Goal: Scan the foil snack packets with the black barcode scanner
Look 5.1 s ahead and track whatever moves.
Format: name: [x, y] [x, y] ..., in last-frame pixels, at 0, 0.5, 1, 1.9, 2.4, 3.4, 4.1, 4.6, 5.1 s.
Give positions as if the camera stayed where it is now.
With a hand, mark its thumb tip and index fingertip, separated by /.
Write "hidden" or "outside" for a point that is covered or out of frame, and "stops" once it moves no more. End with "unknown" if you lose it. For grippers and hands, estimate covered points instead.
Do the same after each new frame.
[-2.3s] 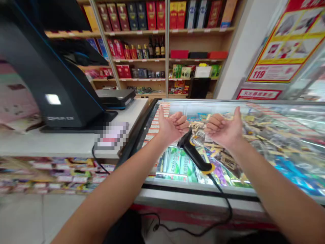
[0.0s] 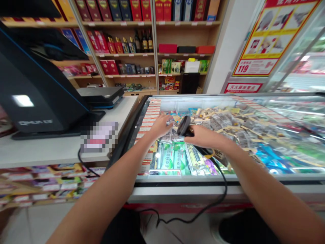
black barcode scanner: [190, 133] [209, 111] [200, 122] [207, 117] [204, 122] [208, 118] [203, 125] [212, 115] [209, 118]
foil snack packet: [171, 123] [173, 117] [168, 116] [151, 124] stops
foil snack packet: hidden hidden hidden [177, 120] [175, 122] [159, 123] hidden hidden hidden
foil snack packet: hidden hidden hidden hidden [193, 133] [193, 133] [178, 124] [164, 122] [163, 123]
left hand: [173, 124]/[174, 122] [175, 118]/[171, 117] [165, 112]/[167, 110] [187, 128]/[178, 126] [168, 118]/[169, 119] [185, 129]/[181, 121] [177, 127]/[173, 117] [163, 121]/[159, 116] [195, 138]/[192, 122]
right hand: [183, 142]/[186, 139] [204, 105]/[198, 111] [189, 128]/[197, 130] [197, 117]/[201, 121] [193, 125]/[202, 129] [198, 118]/[202, 121] [192, 125]/[201, 132] [202, 111]/[203, 117] [196, 121]/[208, 127]

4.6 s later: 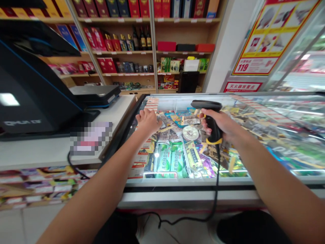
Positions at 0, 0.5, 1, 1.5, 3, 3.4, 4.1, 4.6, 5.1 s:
black barcode scanner: [210, 115] [206, 118] [202, 123] [203, 124] [200, 123] [193, 116] [193, 115] [187, 117] [196, 115]
foil snack packet: hidden [180, 127] [178, 128] [178, 128] [179, 129] [177, 128] [177, 129] [177, 130] [170, 126]
left hand: [160, 121]/[155, 115] [193, 139]/[189, 122] [202, 159]/[192, 136] [204, 162]/[190, 138] [201, 157]/[190, 141] [202, 160]/[190, 139] [203, 160]/[191, 140] [202, 160]/[190, 140] [180, 124]/[169, 120]
right hand: [199, 111]/[201, 117] [194, 121]/[206, 127] [193, 121]/[201, 131] [195, 121]/[200, 130] [193, 120]/[197, 128] [183, 114]/[192, 120] [183, 114]/[191, 120] [177, 117]/[185, 121] [186, 112]/[193, 120]

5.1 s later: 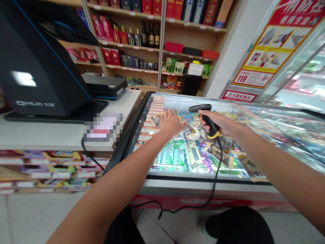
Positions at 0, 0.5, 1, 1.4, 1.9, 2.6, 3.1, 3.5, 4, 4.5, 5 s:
black barcode scanner: [205, 116] [212, 120] [210, 121] [210, 121] [213, 119] [226, 115] [238, 101] [245, 104] [226, 121] [225, 121] [235, 113]
foil snack packet: [179, 123] [186, 119] [182, 107] [184, 105] [181, 103] [170, 121] [170, 116] [170, 116] hidden hidden hidden
foil snack packet: hidden hidden hidden hidden hidden hidden [206, 125] [211, 123] [187, 112] [182, 111] [171, 115]
left hand: [188, 123]/[177, 118] [185, 123]/[181, 116] [182, 110]/[179, 107] [183, 110]/[180, 106] [179, 105]/[176, 99] [175, 124]/[173, 118] [205, 127]/[199, 122] [215, 125]/[207, 119] [182, 112]/[174, 107] [178, 110]/[170, 105] [165, 114]/[162, 106]
right hand: [196, 113]/[201, 120] [205, 122]/[204, 124] [201, 128]/[208, 135] [202, 128]/[205, 133] [204, 124]/[206, 127] [219, 112]/[218, 116] [236, 97]/[228, 100] [250, 98]/[233, 103] [221, 123]/[225, 129] [222, 126]/[228, 133] [230, 112]/[227, 116]

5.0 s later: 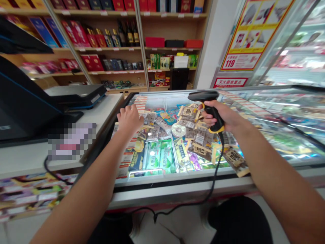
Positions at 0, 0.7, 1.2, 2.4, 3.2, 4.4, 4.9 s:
black barcode scanner: [208, 104] [203, 110] [198, 115] [205, 106] [201, 111] [207, 105] [200, 110]
foil snack packet: [144, 118] [134, 124] [134, 124] [134, 124] [134, 124] hidden hidden
foil snack packet: [188, 123] [178, 115] [170, 113] [145, 122] [145, 122] hidden hidden
foil snack packet: hidden hidden hidden [186, 117] [166, 105] [156, 117] hidden
foil snack packet: hidden hidden hidden [191, 133] [191, 133] [186, 131] [167, 109]
left hand: [141, 117]/[136, 109] [179, 123]/[174, 112] [170, 120]/[167, 108] [180, 128]/[182, 117] [165, 110]/[166, 105] [185, 136]/[186, 126] [165, 108]/[163, 109]
right hand: [202, 104]/[202, 109] [196, 112]/[198, 117] [193, 119]/[199, 124] [198, 105]/[199, 109] [195, 112]/[197, 118] [201, 104]/[201, 109] [197, 113]/[199, 118]

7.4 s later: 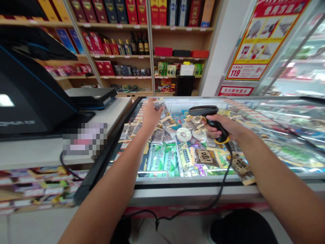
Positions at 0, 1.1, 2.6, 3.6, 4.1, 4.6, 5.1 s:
black barcode scanner: [208, 117] [206, 116] [190, 129] [190, 127] [192, 122] [230, 94] [226, 100]
foil snack packet: [160, 108] [150, 117] hidden hidden hidden hidden hidden
foil snack packet: [205, 157] [189, 143] [165, 123] [160, 106] [158, 100] [145, 119] [151, 116]
left hand: [161, 109]/[157, 102] [185, 152]/[187, 139] [163, 128]/[168, 118] [154, 106]/[164, 107] [153, 103]/[160, 101] [151, 116]/[147, 110] [202, 127]/[200, 119]
right hand: [205, 119]/[205, 125] [203, 119]/[202, 125] [191, 137]/[191, 136] [191, 133]/[191, 132] [194, 130]/[197, 130] [223, 96]/[223, 98] [220, 99]/[222, 102]

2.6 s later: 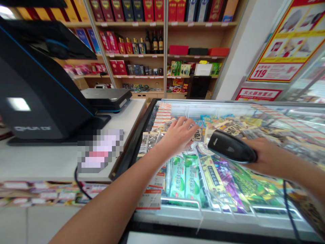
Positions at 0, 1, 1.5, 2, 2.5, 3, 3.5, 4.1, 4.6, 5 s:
black barcode scanner: [232, 147] [240, 148] [243, 141] [317, 107] [296, 112] [297, 121] [243, 145] [249, 135] [265, 124] [278, 122]
foil snack packet: [194, 134] [192, 114] [191, 107] [168, 127] [175, 123] hidden hidden hidden hidden hidden
foil snack packet: [230, 130] [230, 130] [230, 130] [230, 130] [239, 130] [212, 125] [201, 132] [202, 126] [193, 133] [203, 143]
left hand: [191, 140]/[199, 129] [185, 115]/[196, 115] [187, 112]/[192, 107] [176, 124]/[170, 116] [241, 142]/[237, 131] [200, 119]/[205, 124] [190, 128]/[195, 126] [188, 120]/[196, 122] [187, 137]/[186, 132] [235, 167]/[231, 147]
right hand: [235, 158]/[233, 156] [243, 158]/[244, 156] [247, 154]/[252, 154] [301, 108]/[296, 111] [285, 111]/[285, 114] [289, 128]/[284, 130] [248, 164]/[246, 159] [247, 154]/[250, 149] [253, 136]/[266, 147] [264, 133]/[263, 133]

